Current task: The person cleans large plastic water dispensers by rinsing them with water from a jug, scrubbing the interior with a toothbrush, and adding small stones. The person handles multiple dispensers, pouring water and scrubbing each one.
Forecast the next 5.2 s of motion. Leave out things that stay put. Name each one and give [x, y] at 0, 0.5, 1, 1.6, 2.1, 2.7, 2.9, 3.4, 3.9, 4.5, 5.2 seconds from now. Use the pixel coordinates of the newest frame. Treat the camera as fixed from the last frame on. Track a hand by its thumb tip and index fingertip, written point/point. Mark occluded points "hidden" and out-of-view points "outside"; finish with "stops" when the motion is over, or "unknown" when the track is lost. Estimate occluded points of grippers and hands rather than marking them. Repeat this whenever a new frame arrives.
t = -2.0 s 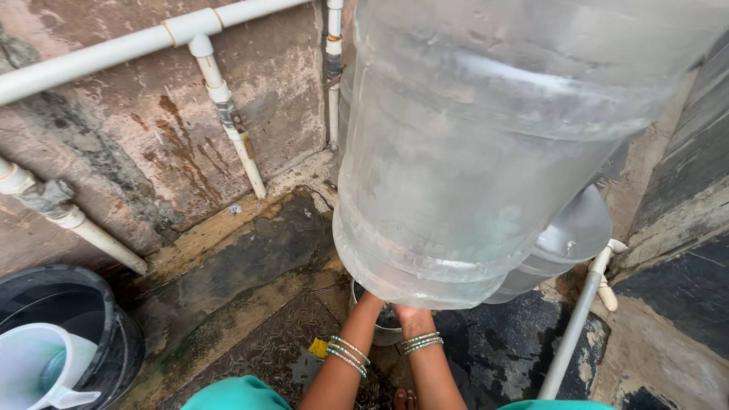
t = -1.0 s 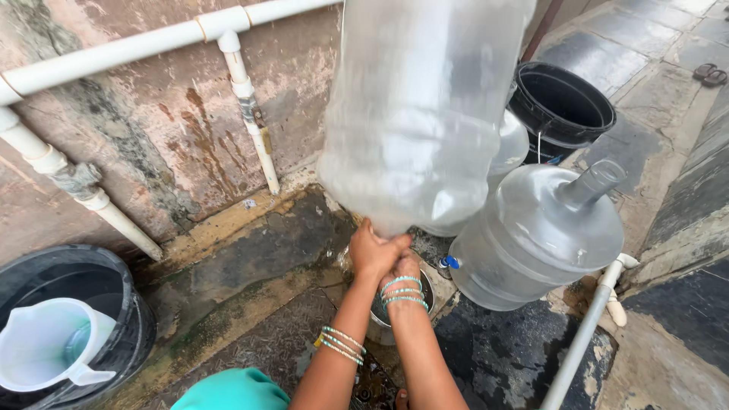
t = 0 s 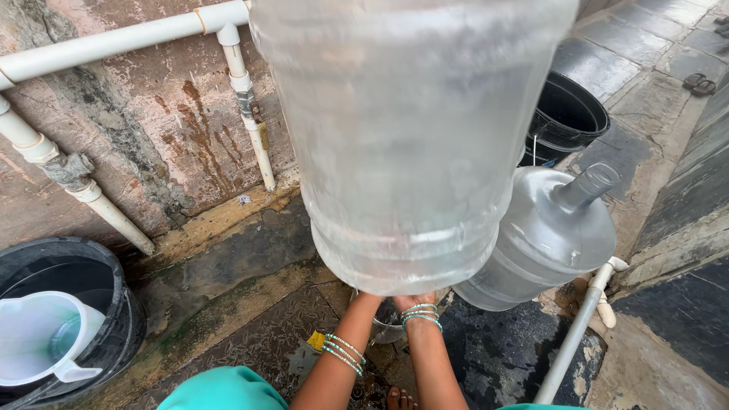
large clear plastic water dispenser bottle: [408, 131] [432, 85] [500, 142] [391, 125] [351, 28] [332, 56] [291, 11] [360, 56] [309, 76] [246, 89] [407, 78]
left hand: [409, 259]/[398, 245] [423, 227]/[401, 207] [410, 272]/[399, 260] [401, 249]/[388, 231] [361, 202]/[352, 172] [273, 206]/[299, 187] [271, 193]/[298, 175] [274, 193]/[299, 175] [273, 194]/[299, 180] [107, 177]/[145, 142] [137, 106]/[167, 92]
right hand: [423, 255]/[406, 246] [420, 220]/[403, 212] [412, 231]/[397, 223] [382, 281]/[384, 284] [346, 181]/[347, 173] [297, 206]/[306, 190] [290, 192]/[298, 176] [318, 198]/[327, 187] [309, 192]/[317, 181] [328, 191]/[334, 178] [326, 182]/[336, 168]

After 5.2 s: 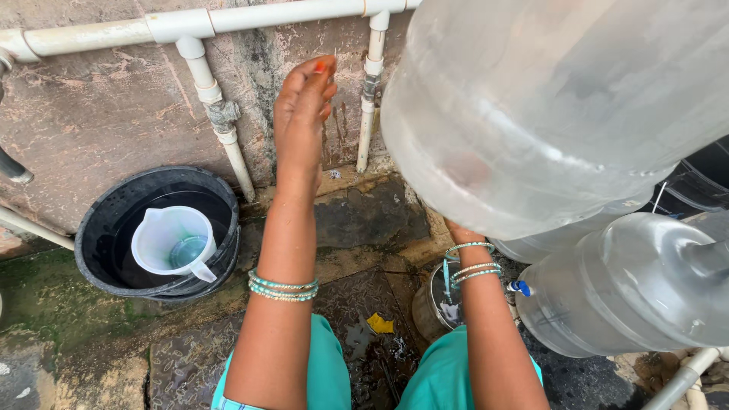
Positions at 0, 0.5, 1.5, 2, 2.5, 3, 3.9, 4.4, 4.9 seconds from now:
large clear plastic water dispenser bottle: [552, 91] [336, 82] [430, 86] [366, 93] [537, 91] [327, 82] [468, 84] [446, 42] [491, 35]
left hand: [314, 71]/[330, 63] [247, 133]/[265, 104] [294, 116]/[300, 95] [271, 129]/[302, 115] [321, 117]/[348, 88] [253, 136]/[287, 111] [384, 157]/[409, 146] [369, 155]/[393, 146] [374, 161]/[397, 154]
right hand: [434, 177]/[445, 165] [403, 190]/[418, 180] [410, 194]/[424, 183] [414, 200]/[425, 188] [422, 179]/[430, 173] [412, 193]/[427, 186] [388, 188]/[406, 172] [393, 179]/[411, 164] [403, 174]/[420, 160]

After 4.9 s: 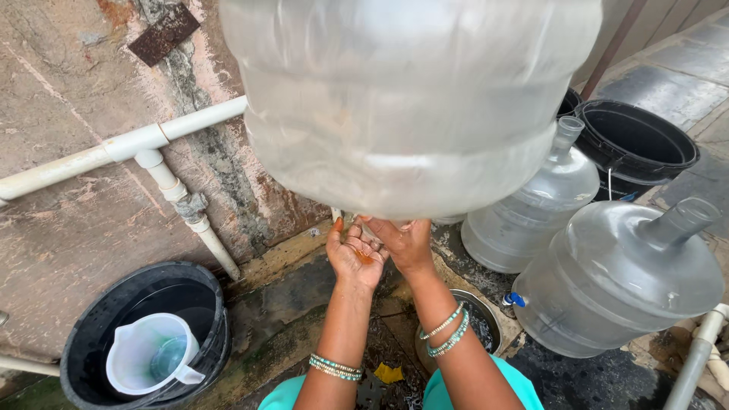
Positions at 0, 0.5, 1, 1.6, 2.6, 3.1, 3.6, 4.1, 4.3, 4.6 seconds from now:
large clear plastic water dispenser bottle: [410, 85] [452, 131] [421, 114] [356, 121] [258, 114] [497, 101] [229, 119] [503, 97] [528, 92] [387, 107]
left hand: [338, 217]/[360, 205] [345, 223]/[365, 209] [362, 226]/[382, 215] [266, 210]/[282, 189] [242, 227]/[266, 201] [297, 200]/[304, 175] [229, 225]/[266, 196] [303, 220]/[331, 173] [292, 211]/[316, 175] [249, 218]/[274, 191]
right hand: [369, 223]/[381, 206] [377, 227]/[391, 213] [364, 227]/[375, 214] [386, 222]/[396, 211] [378, 229]/[387, 219] [388, 222]/[397, 215] [374, 237]/[384, 226] [395, 227]/[409, 214] [387, 227]/[402, 213] [371, 240]/[383, 226]

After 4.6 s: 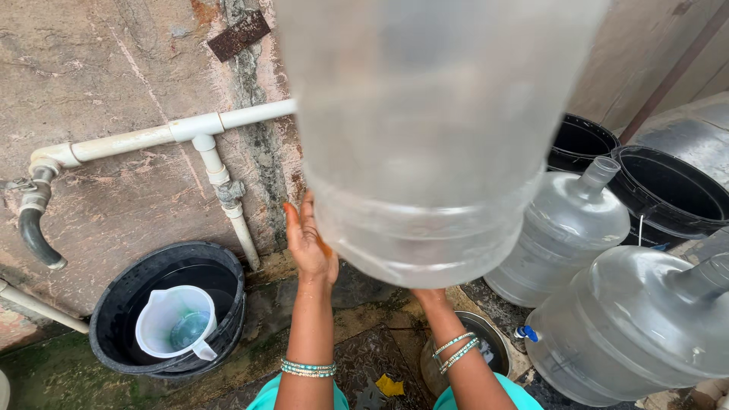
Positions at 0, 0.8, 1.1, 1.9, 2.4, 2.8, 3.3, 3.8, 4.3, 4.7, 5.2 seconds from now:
large clear plastic water dispenser bottle: [427, 125] [551, 148] [446, 141] [511, 138] [307, 113] [401, 122] [450, 136] [298, 114] [487, 134] [270, 134] [463, 147]
left hand: [286, 211]/[310, 189] [336, 209]/[341, 179] [286, 211]/[308, 189] [318, 211]/[331, 184] [274, 217]/[291, 199] [317, 210]/[319, 183] [283, 207]/[304, 192] [266, 213]/[284, 189] [298, 204]/[326, 196] [239, 228]/[268, 200] [311, 210]/[331, 185]
right hand: [392, 250]/[406, 238] [405, 241]/[422, 227] [398, 251]/[413, 236] [394, 246]/[413, 228] [380, 256]/[398, 231] [393, 255]/[411, 235] [373, 260]/[392, 236] [369, 260]/[390, 232] [382, 254]/[392, 233] [380, 258]/[394, 234] [399, 250]/[414, 235]

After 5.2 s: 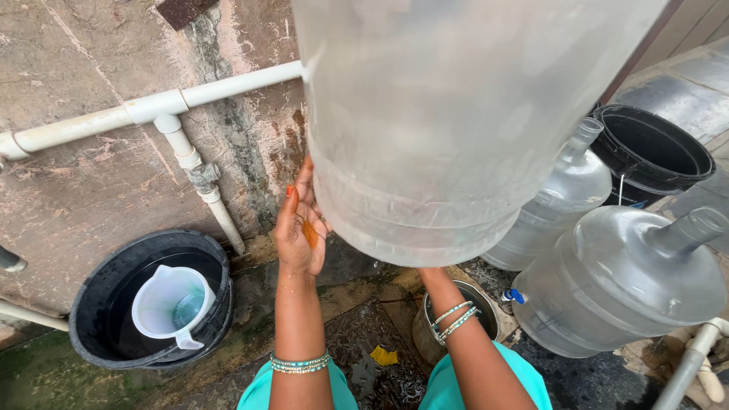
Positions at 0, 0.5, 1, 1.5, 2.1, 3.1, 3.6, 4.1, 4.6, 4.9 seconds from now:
large clear plastic water dispenser bottle: [444, 114] [282, 112] [434, 114] [287, 125] [518, 122] [482, 135] [263, 156] [476, 106] [425, 82] [407, 90]
left hand: [289, 190]/[309, 162] [252, 209]/[279, 182] [301, 192]/[318, 170] [246, 209]/[268, 183] [296, 179]/[317, 153] [268, 193]/[288, 162] [227, 212]/[261, 178] [322, 196]/[351, 182] [362, 222]/[391, 213] [355, 222]/[387, 212]
right hand: [384, 224]/[399, 208] [357, 236]/[371, 215] [383, 224]/[396, 214] [379, 235]/[392, 221] [399, 216]/[412, 201] [384, 228]/[397, 206] [390, 230]/[404, 208] [414, 198]/[429, 179] [384, 197]/[396, 183] [379, 207]/[392, 192]

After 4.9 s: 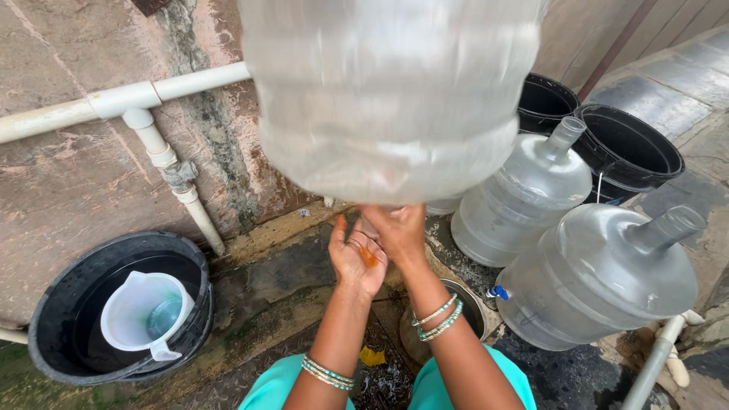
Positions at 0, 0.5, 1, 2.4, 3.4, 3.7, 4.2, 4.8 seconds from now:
large clear plastic water dispenser bottle: [393, 85] [345, 95] [298, 132] [355, 118] [204, 103] [410, 102] [240, 114] [444, 115]
left hand: [339, 222]/[372, 211] [323, 220]/[338, 207] [236, 214]/[264, 191] [271, 211]/[267, 174] [217, 215]/[244, 180] [279, 206]/[270, 167] [208, 213]/[239, 179] [253, 213]/[269, 171]
right hand: [364, 206]/[377, 191] [335, 239]/[348, 219] [386, 234]/[396, 219] [362, 228]/[380, 207] [352, 236]/[371, 202] [360, 230]/[381, 205] stops

